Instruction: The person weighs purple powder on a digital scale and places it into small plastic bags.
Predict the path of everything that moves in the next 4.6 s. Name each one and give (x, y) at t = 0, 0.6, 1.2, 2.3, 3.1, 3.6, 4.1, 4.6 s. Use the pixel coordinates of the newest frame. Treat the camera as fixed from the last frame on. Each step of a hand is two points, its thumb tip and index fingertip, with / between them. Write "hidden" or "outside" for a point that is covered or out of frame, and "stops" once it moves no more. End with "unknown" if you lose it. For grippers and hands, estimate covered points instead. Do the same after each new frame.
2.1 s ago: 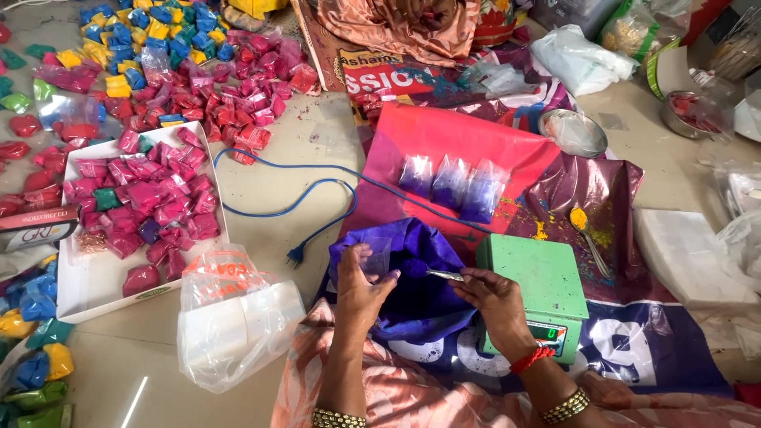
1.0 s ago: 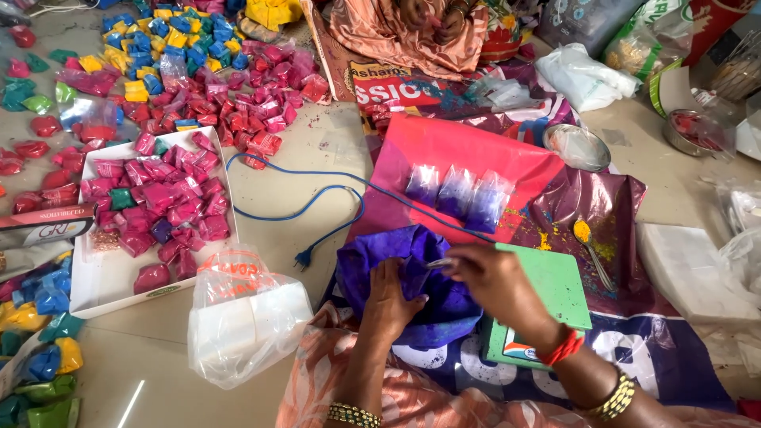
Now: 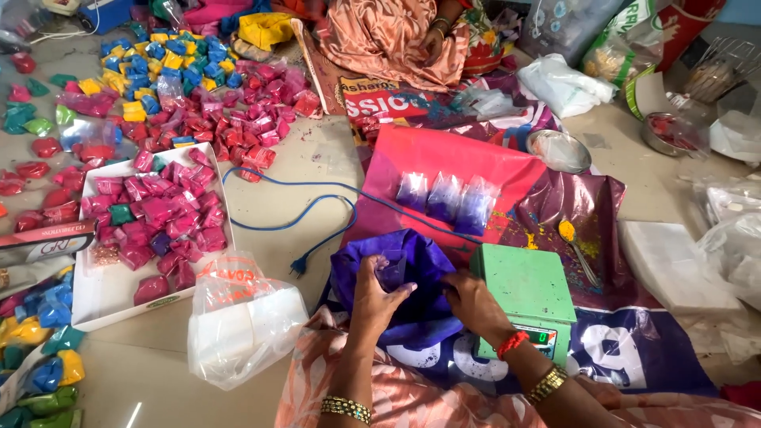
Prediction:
small clear pouch with purple powder: (390, 269) (407, 279) (426, 256) (521, 271) stops
left hand: (413, 285)/(383, 258) (427, 295)/(396, 262) (423, 299)/(375, 251) (389, 285)/(386, 274) (387, 278)/(378, 265) (392, 283)/(384, 264) stops
right hand: (448, 290)/(442, 280) (425, 275)/(427, 265) (431, 260)/(430, 253) (528, 284)/(530, 283) (528, 402)/(521, 382) (530, 396)/(519, 386) (534, 388)/(524, 375) (471, 297)/(466, 283)

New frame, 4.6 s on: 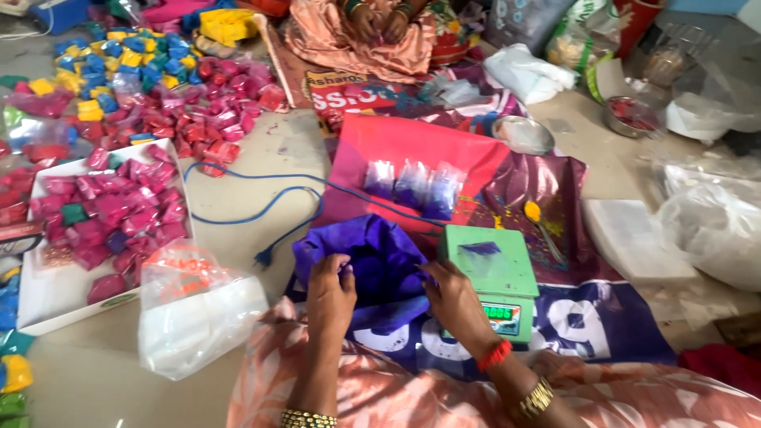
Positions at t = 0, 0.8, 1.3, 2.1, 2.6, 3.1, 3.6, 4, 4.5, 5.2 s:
small steel spoon: hidden hidden hidden hidden (404, 279) (399, 279) (394, 279) (420, 282) (534, 301) (504, 259)
right hand: (428, 281)/(423, 268) (406, 278)/(396, 267) (415, 284)/(404, 266) (404, 279)/(397, 268) (431, 280)/(426, 274) (412, 278)/(406, 268) (415, 280)/(408, 274) (452, 286)/(446, 283) (574, 320)/(566, 313) (527, 283)/(527, 271)

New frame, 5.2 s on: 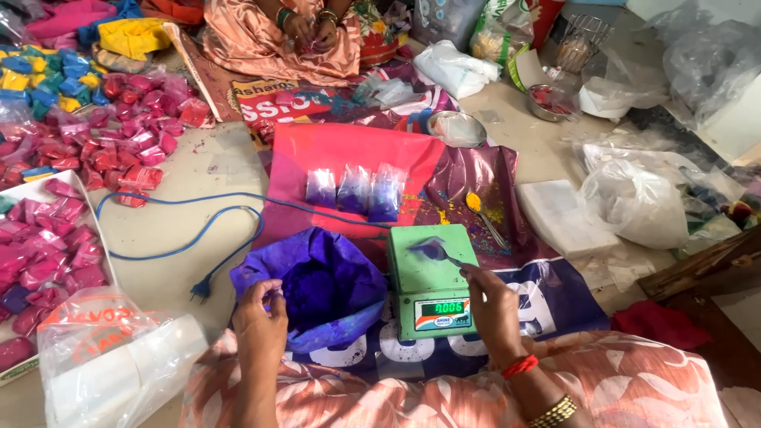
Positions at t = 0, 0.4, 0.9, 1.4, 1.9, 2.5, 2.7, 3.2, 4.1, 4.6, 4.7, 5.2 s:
small steel spoon: (449, 258) (447, 259) (485, 270) (513, 260) (521, 249) (420, 282) (363, 285) (406, 282) (474, 277) (452, 254) (442, 248) (471, 265)
left hand: (278, 292)/(277, 282) (277, 292)/(276, 283) (281, 289)/(273, 278) (296, 295)/(291, 274) (297, 295)/(294, 282) (295, 293)/(296, 275) (295, 288)/(295, 273) (292, 284)/(291, 271) (285, 292)/(287, 279) stops
right hand: (473, 280)/(472, 267) (468, 293)/(459, 273) (524, 290)/(517, 283) (550, 282)/(544, 274) (561, 275)/(552, 265) (457, 295)/(451, 281) (389, 285)/(381, 270) (351, 283)/(342, 270) (509, 291)/(500, 285) (477, 272)/(472, 263) (470, 278)/(464, 262) (501, 286)/(494, 279)

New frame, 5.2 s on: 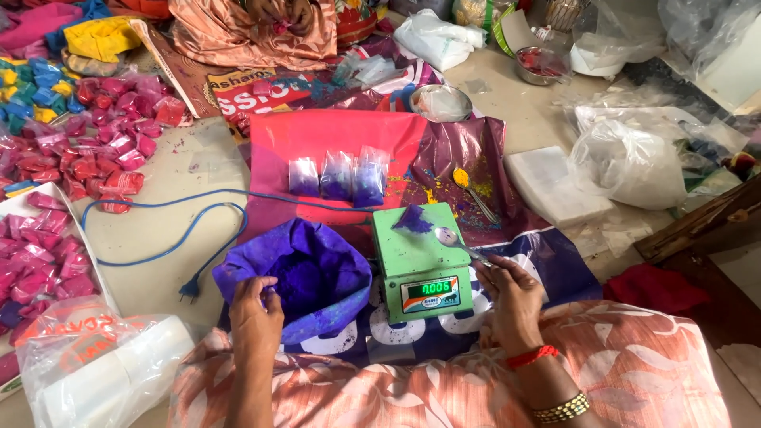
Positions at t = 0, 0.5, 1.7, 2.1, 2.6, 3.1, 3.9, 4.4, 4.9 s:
small steel spoon: (464, 247) (470, 243) (386, 272) (363, 274) (338, 276) (451, 269) (448, 232) (472, 251) (345, 293)
right hand: (495, 266)/(488, 260) (506, 261)/(502, 256) (425, 276)/(418, 267) (336, 279)/(327, 268) (365, 273)/(358, 268) (492, 278)/(482, 273) (472, 254)/(468, 242) (509, 272)/(503, 267) (367, 309)/(361, 296)

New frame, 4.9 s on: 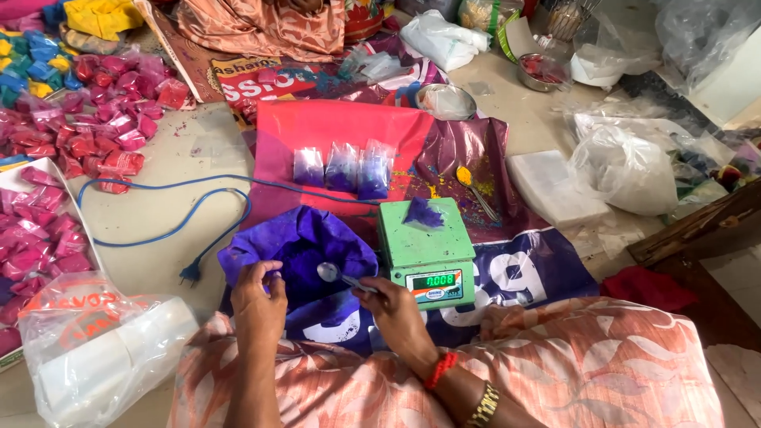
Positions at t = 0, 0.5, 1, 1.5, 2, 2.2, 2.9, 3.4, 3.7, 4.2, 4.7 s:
small clear pouch with purple powder: (423, 215) (423, 215) (423, 215) (423, 215) (423, 215) (423, 215) (423, 215) (423, 215) (428, 227) (429, 255) (393, 283)
left hand: (277, 274)/(276, 264) (276, 276)/(275, 266) (275, 278)/(274, 267) (281, 277)/(280, 265) (279, 274)/(280, 262) (278, 274)/(279, 263) (276, 272)/(278, 261) (281, 275)/(282, 265) (283, 276)/(283, 266) (379, 288)/(381, 282) (359, 269)/(395, 266)
right hand: (367, 295)/(361, 283) (355, 288)/(350, 264) (470, 217)/(465, 191) (448, 212)/(444, 208) (468, 196)/(467, 187) (487, 186)/(482, 179) (483, 193)/(479, 185) (449, 228)/(441, 202) (443, 216)/(440, 213) (442, 243)/(439, 248) (415, 265)/(411, 271)

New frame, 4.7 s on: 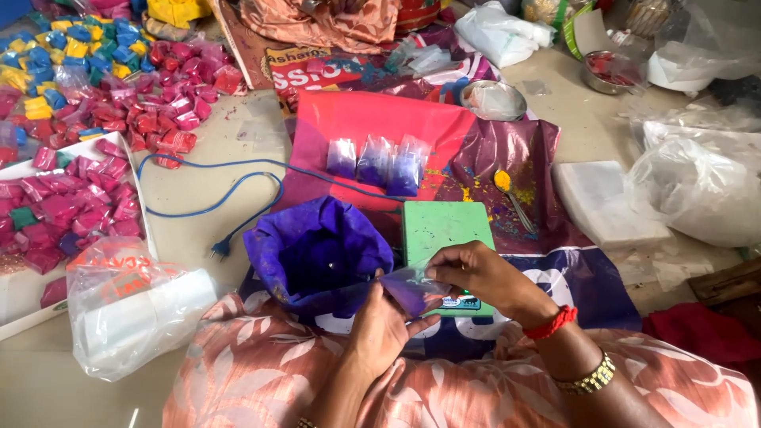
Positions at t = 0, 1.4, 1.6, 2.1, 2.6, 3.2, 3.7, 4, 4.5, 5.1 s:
small clear pouch with purple powder: (410, 291) (385, 179) (377, 177) (387, 164) stops
small empty clear pouch: hidden hidden hidden hidden (427, 330) (432, 313) (436, 300) (436, 303) (436, 301) (428, 314)
left hand: (375, 273)/(413, 275) (432, 301)/(435, 299) (435, 301)/(436, 300) (405, 277)/(407, 277) (398, 332)/(401, 308) (405, 320)/(405, 319) (414, 297)/(415, 300) (425, 304)/(425, 301) (423, 305)/(419, 308) (433, 306)/(421, 315)
right hand: (431, 277)/(426, 282) (388, 169)/(385, 170) (378, 162)/(375, 164) (429, 295)/(423, 288) (443, 351)/(442, 342) (449, 317)/(450, 297) (463, 302)/(456, 290) (463, 300)/(462, 291) (460, 301)/(455, 285) (439, 330)/(444, 301)

